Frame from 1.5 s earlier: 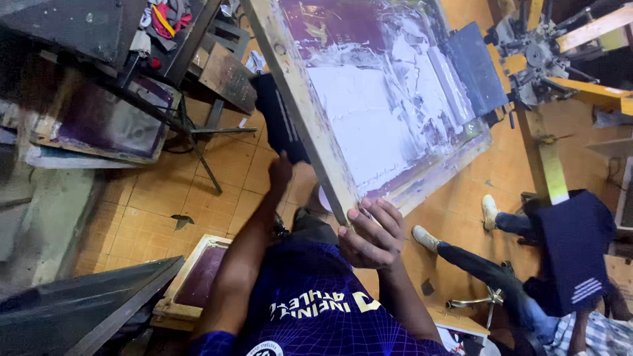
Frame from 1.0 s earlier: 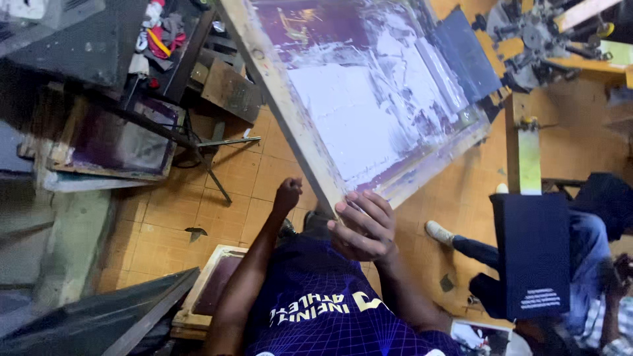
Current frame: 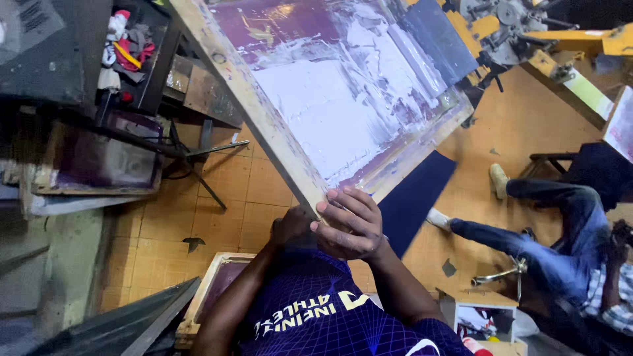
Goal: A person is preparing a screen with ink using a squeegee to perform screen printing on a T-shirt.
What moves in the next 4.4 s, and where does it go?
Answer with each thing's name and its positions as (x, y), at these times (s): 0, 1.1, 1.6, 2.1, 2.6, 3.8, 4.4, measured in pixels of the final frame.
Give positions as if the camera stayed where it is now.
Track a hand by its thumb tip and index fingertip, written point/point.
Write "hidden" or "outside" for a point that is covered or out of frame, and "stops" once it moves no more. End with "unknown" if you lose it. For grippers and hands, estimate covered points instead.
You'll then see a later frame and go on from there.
wooden screen printing frame: (321, 79) (322, 119) (315, 125) (314, 129) stops
dark squeegee: (437, 42) (437, 42) (437, 42) (396, 87) (315, 144) (274, 193) (298, 230)
left hand: (314, 218)/(312, 217) (272, 195)/(270, 187) (268, 201)/(272, 203) (278, 207)/(277, 207) (277, 205)/(287, 214) (286, 213)/(295, 223) (283, 213)/(292, 223)
right hand: (316, 224)/(310, 229) (300, 250)/(299, 247) (302, 233)/(296, 228) (386, 76)/(402, 59) (334, 137)/(331, 124) (311, 158)/(298, 152) (338, 194)/(325, 191)

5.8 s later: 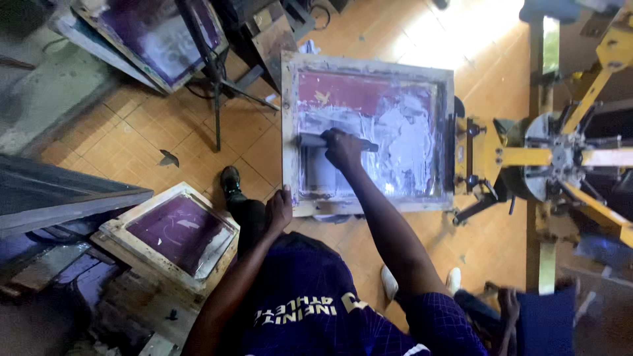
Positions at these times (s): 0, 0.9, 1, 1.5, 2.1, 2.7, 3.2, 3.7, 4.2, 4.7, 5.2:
wooden screen printing frame: (368, 135) (369, 136) (370, 134) (368, 133) (376, 131) (375, 135) (369, 133) (375, 133) (378, 130) (373, 128) (378, 128)
dark squeegee: (338, 142) (356, 141) (352, 137) (355, 190) (365, 169) (427, 183) (355, 157) (366, 120) (408, 192) (509, 143) (583, 110)
left hand: (288, 186)/(287, 201) (291, 187)/(289, 202) (290, 187)/(289, 203) (289, 185)/(289, 200) (299, 187)/(296, 204) (303, 192)/(299, 209) (297, 191)/(294, 206) (297, 191)/(294, 206) (301, 185)/(295, 203) (297, 182)/(293, 199) (303, 181)/(296, 204)
right hand: (331, 148)/(322, 139) (341, 135)/(331, 123) (338, 137)/(328, 127) (348, 190)/(339, 177) (345, 158)/(335, 145) (387, 153)/(397, 147) (348, 150)/(369, 147) (358, 118)/(350, 109) (354, 204)/(341, 193) (438, 144)/(452, 136) (368, 173)/(368, 160)

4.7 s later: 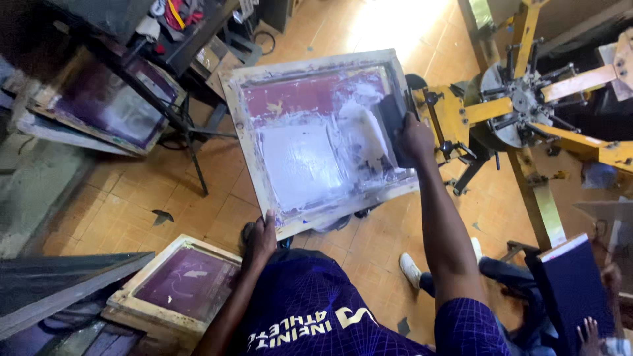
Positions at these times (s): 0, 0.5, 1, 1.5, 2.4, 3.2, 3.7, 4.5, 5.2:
wooden screen printing frame: (324, 138) (327, 138) (343, 100) (333, 99) (339, 102) (340, 110) (346, 110) (347, 117) (324, 131)
dark squeegee: (398, 131) (423, 94) stops
dark T-shirt on platen: hidden hidden (276, 164) (281, 167) (267, 146) hidden hidden hidden hidden
dark T-shirt on platen: (577, 292) (577, 292) (577, 292) (577, 292) (577, 292) (577, 292) (395, 257) (274, 180) hidden
left hand: (268, 210)/(272, 226) (271, 207)/(274, 230) (282, 195)/(287, 208) (290, 208)/(289, 232) (276, 178)/(278, 188) (266, 193)/(270, 192) (278, 216)/(286, 212) (269, 146)/(262, 145) (269, 202)/(271, 209)
right hand: (393, 133)/(403, 122) (336, 180)/(332, 168) (287, 236)/(287, 220) (280, 226)/(283, 219) (292, 233)/(289, 234) (290, 231)/(286, 228) (290, 230)/(287, 228) (292, 234)/(290, 234) (259, 236)/(257, 230)

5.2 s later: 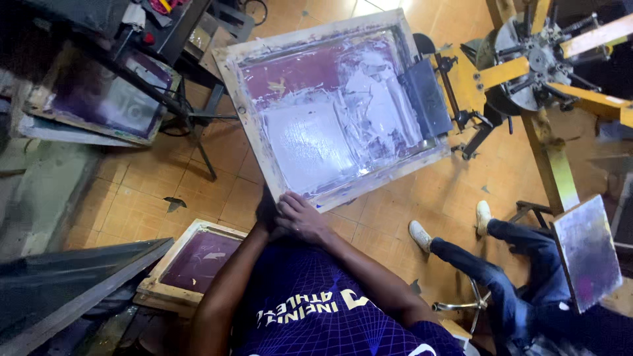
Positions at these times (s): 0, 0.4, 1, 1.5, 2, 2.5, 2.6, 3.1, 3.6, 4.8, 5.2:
wooden screen printing frame: (333, 112) (331, 119) (333, 122) (333, 125) (328, 122) (335, 121) (335, 119) (332, 118) stops
dark squeegee: (427, 99) (427, 99) (401, 111) (308, 144) (302, 124) (272, 126) (275, 139) (295, 179) (300, 139) (315, 186) (291, 139)
left hand: (280, 186)/(283, 192) (265, 187)/(269, 189) (277, 201)/(270, 191) (269, 194)/(275, 198) (267, 191)/(275, 199) (282, 198)/(275, 188) (279, 196)/(275, 189) (273, 196)/(269, 188) (261, 186)/(271, 192) (270, 191)/(271, 193) (277, 202)/(273, 200)
right hand: (276, 224)/(273, 219) (281, 220)/(278, 215) (402, 99)/(411, 95) (316, 147)/(301, 135) (320, 125)/(305, 112) (295, 118)/(279, 115) (301, 132)/(284, 133) (310, 168)/(298, 177) (316, 136)/(299, 130) (326, 185)/(314, 181) (307, 135)/(295, 128)

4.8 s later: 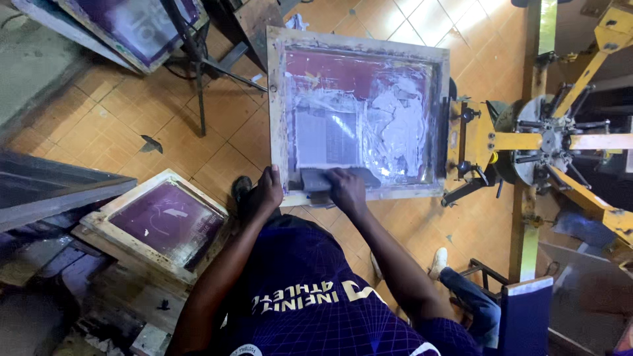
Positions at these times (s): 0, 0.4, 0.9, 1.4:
dark squeegee: (339, 179) (341, 122) (342, 179) (333, 133)
left hand: (275, 168)/(274, 170) (278, 181)/(274, 177) (275, 168)/(275, 181) (278, 175)/(275, 179)
right hand: (333, 183)/(323, 174) (337, 128)/(327, 116) (338, 183)/(327, 173) (329, 139)/(318, 130)

